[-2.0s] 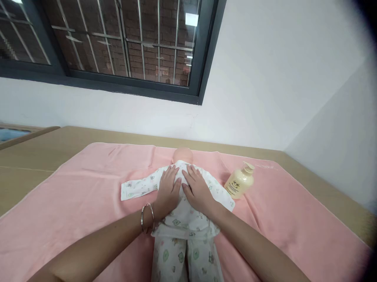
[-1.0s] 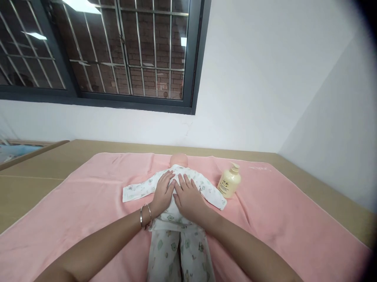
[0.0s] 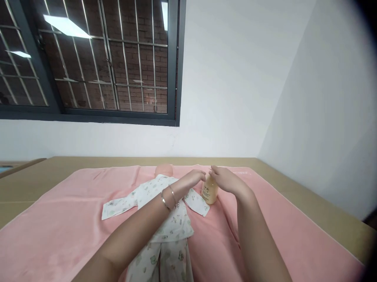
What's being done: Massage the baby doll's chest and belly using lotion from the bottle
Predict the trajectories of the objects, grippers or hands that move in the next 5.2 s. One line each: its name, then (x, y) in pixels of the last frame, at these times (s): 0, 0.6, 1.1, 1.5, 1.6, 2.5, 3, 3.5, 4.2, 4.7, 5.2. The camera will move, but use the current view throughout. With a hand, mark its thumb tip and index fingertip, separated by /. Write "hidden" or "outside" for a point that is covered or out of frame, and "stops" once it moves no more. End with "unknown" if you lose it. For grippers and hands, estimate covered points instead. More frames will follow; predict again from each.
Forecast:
pale yellow lotion pump bottle: (210, 190) (209, 190) (203, 195) (208, 188) stops
left hand: (203, 171)/(206, 168) (188, 165)/(197, 170) (165, 174)/(175, 178) (147, 169)/(158, 170) (147, 170)/(159, 171) unknown
right hand: (211, 171)/(209, 173) (213, 170)/(213, 173) (197, 173)/(201, 167) (190, 180)/(193, 168) (167, 184)/(170, 167) (126, 238)/(119, 216) (152, 206)/(150, 191) (156, 211)/(157, 195) (157, 205)/(152, 192) (164, 194)/(167, 181) (165, 196)/(167, 184)

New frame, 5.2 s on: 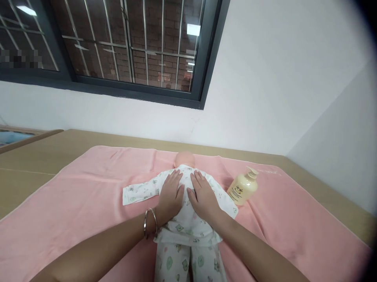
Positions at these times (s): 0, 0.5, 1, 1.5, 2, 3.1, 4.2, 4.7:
left hand: (181, 186)/(184, 174) (183, 186)/(187, 178) (182, 187)/(186, 178) (181, 185)/(182, 174) (184, 196)/(187, 181) (184, 195)/(188, 182) (184, 192)/(186, 180) (182, 188)/(184, 176)
right hand: (189, 189)/(191, 175) (190, 188)/(188, 179) (190, 190)/(188, 176) (190, 183)/(186, 173) (190, 191)/(187, 178) (190, 198)/(187, 182) (191, 193)/(187, 179) (192, 188)/(191, 174)

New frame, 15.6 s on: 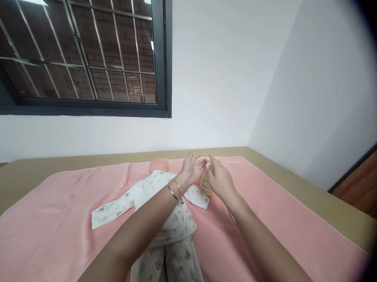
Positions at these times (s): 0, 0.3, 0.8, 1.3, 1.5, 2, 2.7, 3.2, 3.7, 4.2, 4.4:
left hand: (192, 151)/(201, 154) (193, 161)/(203, 164) (146, 163)/(171, 162) (165, 171)/(176, 161) (154, 168)/(176, 161) (156, 175)/(179, 165) (153, 184)/(158, 176) (148, 185)/(152, 178) (146, 185)/(148, 177) (150, 188)/(156, 183) (149, 189)/(155, 182)
right hand: (213, 163)/(212, 150) (209, 175)/(209, 161) (146, 198)/(148, 170) (138, 223)/(143, 179) (151, 191)/(159, 161) (144, 214)/(157, 171) (153, 193)/(145, 184) (160, 193)/(162, 180) (157, 198)/(155, 185) (160, 194)/(162, 181) (156, 198)/(151, 188)

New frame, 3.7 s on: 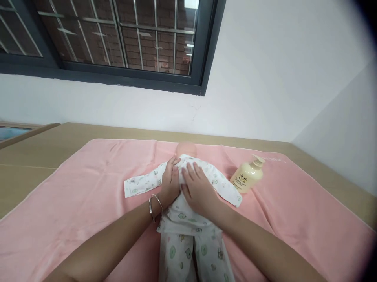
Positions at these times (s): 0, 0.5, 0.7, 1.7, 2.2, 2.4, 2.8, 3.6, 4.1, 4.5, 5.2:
left hand: (176, 166)/(177, 157) (178, 170)/(184, 165) (177, 170)/(183, 164) (186, 173)/(184, 160) (186, 173)/(183, 161) (187, 175)/(187, 166) (188, 174)/(187, 162) (188, 173)/(186, 162) (187, 174)/(187, 163) (187, 173)/(185, 160) (186, 173)/(189, 167)
right hand: (185, 181)/(183, 167) (188, 178)/(190, 165) (184, 182)/(179, 169) (191, 171)/(192, 158) (191, 170)/(194, 159) (192, 176)/(192, 164) (193, 171)/(194, 159) (193, 170)/(194, 160) (192, 170)/(196, 159) (193, 169)/(195, 158) (193, 173)/(196, 162)

